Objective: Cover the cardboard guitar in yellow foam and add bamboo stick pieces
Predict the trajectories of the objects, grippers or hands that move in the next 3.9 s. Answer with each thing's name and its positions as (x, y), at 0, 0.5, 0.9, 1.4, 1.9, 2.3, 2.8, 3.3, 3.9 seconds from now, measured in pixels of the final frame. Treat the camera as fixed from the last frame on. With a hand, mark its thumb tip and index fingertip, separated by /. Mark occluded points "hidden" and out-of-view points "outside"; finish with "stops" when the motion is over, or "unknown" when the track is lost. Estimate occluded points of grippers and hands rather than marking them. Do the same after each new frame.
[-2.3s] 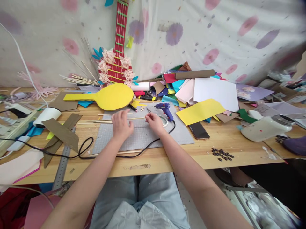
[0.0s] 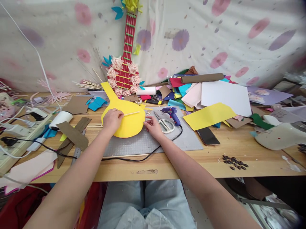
white-handled scissors: (164, 123) (164, 123) (164, 123) (164, 123) (163, 125) (161, 126) (140, 132) (129, 134) (118, 134)
thin bamboo stick: (127, 114) (128, 115) (126, 115) (127, 115) (134, 117) (131, 122) (128, 119) (119, 121) (113, 121)
left hand: (123, 116)/(124, 117) (123, 115)/(125, 116) (121, 116)/(123, 116) (121, 116)/(124, 116) (132, 120)/(135, 117) (134, 123)/(137, 123) (132, 123)/(130, 124) (122, 124)/(122, 123) (113, 124)/(114, 123)
right hand: (144, 122)/(146, 118) (139, 119)/(141, 119) (139, 120)/(140, 120) (147, 116)/(148, 116) (162, 125)/(166, 124) (152, 125)/(159, 121) (133, 132)/(141, 128) (125, 135)/(132, 128) (118, 135)/(124, 127)

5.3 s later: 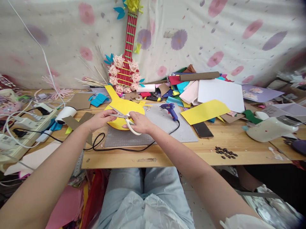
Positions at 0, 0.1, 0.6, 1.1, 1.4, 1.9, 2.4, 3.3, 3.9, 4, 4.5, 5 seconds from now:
white-handled scissors: (127, 120) (128, 120) (128, 118) (127, 117) (127, 117) (130, 117) (128, 116) (129, 114) (129, 114) (131, 113) (159, 114) (157, 115)
thin bamboo stick: (118, 114) (119, 115) (119, 114) (118, 113) (118, 114) (119, 113) (118, 111) (119, 109) (119, 108) (120, 108) (120, 110) (120, 112)
left hand: (119, 117)/(119, 116) (119, 117)/(120, 116) (120, 117)/(122, 115) (120, 115)/(120, 114) (118, 114)/(120, 115) (121, 112)/(118, 118) (119, 110)/(122, 110) (120, 108)/(122, 109) (121, 108)/(122, 110) (121, 108)/(123, 110) (126, 108)/(122, 114) (142, 113)/(138, 103)
right hand: (122, 126)/(129, 120) (123, 126)/(129, 120) (123, 125)/(129, 118) (121, 123)/(129, 118) (123, 122)/(132, 121) (125, 124)/(132, 121) (122, 121)/(130, 121) (122, 120)/(129, 117) (122, 119)/(130, 119) (124, 118)/(132, 118) (158, 118)/(163, 115) (149, 113)/(149, 114)

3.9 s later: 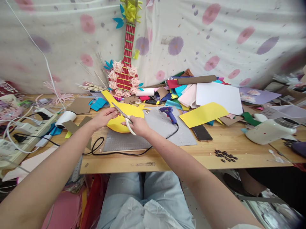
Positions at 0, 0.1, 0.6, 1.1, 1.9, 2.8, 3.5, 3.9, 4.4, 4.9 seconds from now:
yellow foam-covered cardboard guitar: (121, 112) (121, 112) (121, 112) (121, 112) hidden (119, 113) (128, 121) stops
white-handled scissors: (126, 119) (128, 118) (157, 118) (156, 120) stops
thin bamboo stick: (118, 113) (119, 112) (119, 114) (119, 116) (138, 106) (150, 98) (128, 123) (131, 121) (130, 120) (127, 122)
left hand: (120, 112)/(121, 114) (120, 112)/(122, 114) (125, 112)/(121, 118) (141, 117)/(137, 106) unknown
right hand: (121, 123)/(129, 123) (123, 122)/(131, 122) (157, 122)/(162, 118) (148, 117)/(148, 118) (148, 113)/(151, 114) (156, 111)/(157, 110) (143, 119)/(142, 119) (144, 119)/(142, 117) (143, 116)/(147, 112) (141, 117)/(147, 112)

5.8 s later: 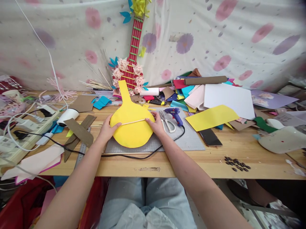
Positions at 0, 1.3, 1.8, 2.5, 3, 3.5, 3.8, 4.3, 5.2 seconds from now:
yellow foam-covered cardboard guitar: (131, 122) (94, 98) (94, 101) (91, 105) (88, 103) (85, 102) (84, 102) (83, 104) (116, 107)
thin bamboo stick: (132, 122) (142, 122) (137, 128) (134, 111) (136, 111) (130, 112) (129, 116) (128, 116) (130, 109)
thin bamboo stick: hidden (131, 117) (131, 117) (131, 117) (131, 117) (131, 117) (129, 117) (128, 117) (131, 109)
left hand: (121, 123)/(114, 115) (81, 107)/(71, 98) (83, 112)/(75, 106) (84, 119)/(74, 116) (83, 120)/(73, 116) (81, 121)/(68, 118) (81, 122)/(68, 118) (81, 122)/(67, 119) (124, 113)/(122, 113)
right hand: (146, 119)/(150, 113) (154, 118)/(156, 119) (151, 125)/(152, 126) (144, 115)/(145, 115) (144, 115)/(142, 114) (143, 116)/(142, 117) (141, 118)/(141, 119) (141, 118)/(140, 119) (144, 120)/(145, 119)

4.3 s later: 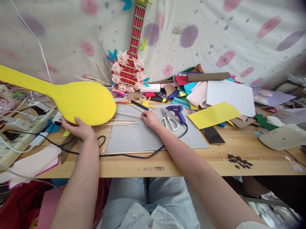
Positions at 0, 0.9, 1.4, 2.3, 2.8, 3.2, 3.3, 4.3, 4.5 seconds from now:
yellow foam-covered cardboard guitar: (80, 101) (117, 105) stops
thin bamboo stick: (129, 114) (131, 106) (131, 110) (130, 112) (110, 109) (73, 121) (64, 124) hidden hidden
thin bamboo stick: (129, 115) (132, 107) (132, 110) (129, 113) (110, 111) (72, 122) (63, 125) hidden hidden
thin bamboo stick: (122, 122) (122, 122) (122, 122) (122, 122) (122, 122) (122, 122) (122, 122) (122, 120) (132, 114)
left hand: (78, 120)/(64, 117) (126, 110)/(123, 111) (144, 115)/(142, 118) (141, 120)/(140, 120) (113, 97)/(94, 75) (87, 108)/(90, 90) (84, 111)/(86, 99) (100, 113)/(91, 112) (109, 108)/(105, 111)
right hand: (143, 116)/(142, 117) (146, 118)/(147, 116) (146, 121)/(149, 119) (147, 121)/(149, 119) (148, 120)/(149, 120) (148, 120)/(149, 121) (148, 121)/(148, 122) (138, 122)/(139, 122) (147, 118)/(147, 117)

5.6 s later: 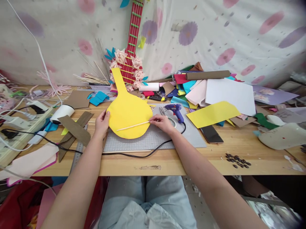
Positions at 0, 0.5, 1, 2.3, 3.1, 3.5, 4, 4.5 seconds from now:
left hand: (110, 112)/(110, 108) (107, 112)/(108, 110) (107, 113)/(108, 110) (148, 121)/(147, 122) (144, 118)/(144, 118) (149, 119)/(148, 119) (147, 119)/(147, 119) (145, 119)/(145, 119)
right hand: (150, 122)/(150, 121) (149, 123)/(150, 122) (149, 123)/(150, 122) (150, 121)/(150, 121) (157, 115)/(157, 113) (150, 118)/(149, 118) (156, 116)/(156, 116) (161, 118)/(162, 119)

